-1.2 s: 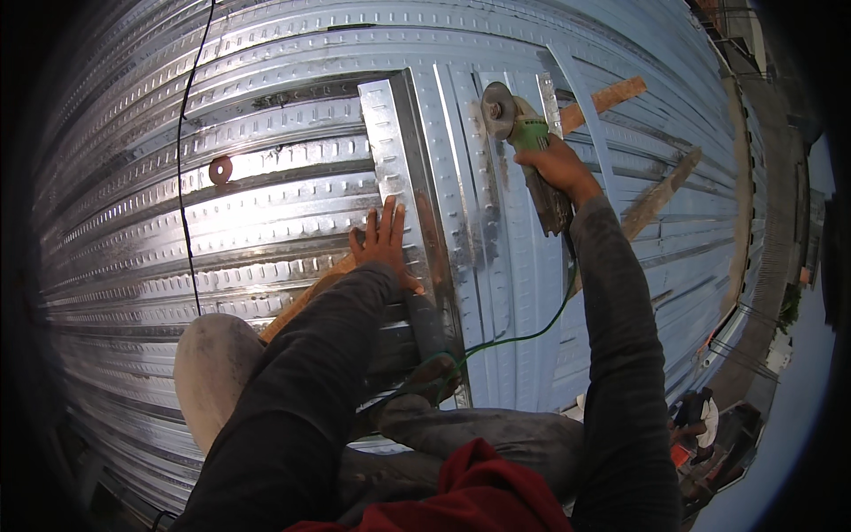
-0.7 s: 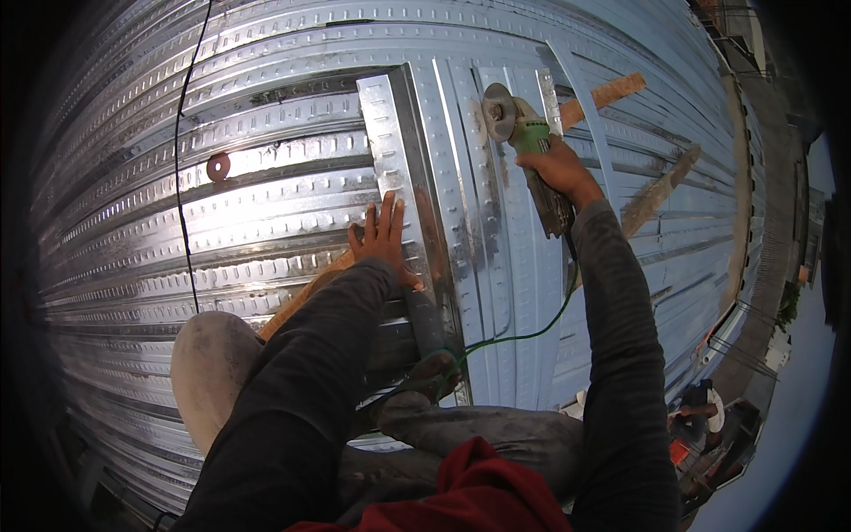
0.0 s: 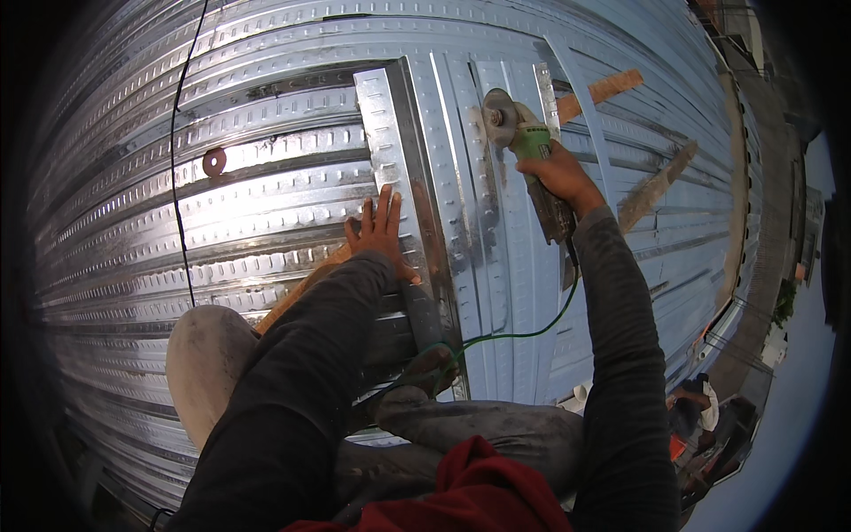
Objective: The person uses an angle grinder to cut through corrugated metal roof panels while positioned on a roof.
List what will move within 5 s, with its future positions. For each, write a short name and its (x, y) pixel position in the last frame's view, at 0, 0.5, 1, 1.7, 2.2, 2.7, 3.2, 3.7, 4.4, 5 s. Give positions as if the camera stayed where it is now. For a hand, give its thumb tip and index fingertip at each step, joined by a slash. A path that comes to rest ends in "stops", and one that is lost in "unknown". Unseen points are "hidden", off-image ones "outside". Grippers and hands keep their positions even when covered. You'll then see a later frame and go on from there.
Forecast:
green angle grinder: (532, 149) (535, 155) (535, 163) (536, 175) (538, 181) (541, 187) (541, 194) (539, 195) (543, 210) (542, 216)
right hand: (522, 162)/(531, 147) (524, 169)/(534, 154) (524, 179)/(537, 163) (526, 190)/(539, 172) (527, 198)/(541, 178) (529, 205)/(542, 186) (531, 213)/(543, 193) (529, 213)/(543, 194) (532, 228)/(546, 209) (532, 234)/(546, 215)

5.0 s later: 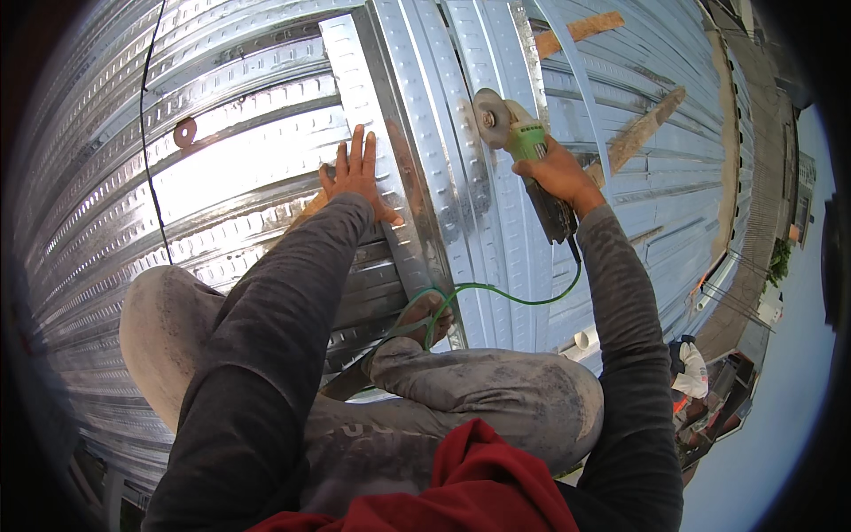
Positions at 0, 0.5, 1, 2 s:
green angle grinder: (528, 149) (532, 158) (533, 166) (532, 175)
right hand: (519, 166)/(532, 149) (520, 176)/(532, 157) (522, 185)/(532, 165) (522, 196)/(533, 178)

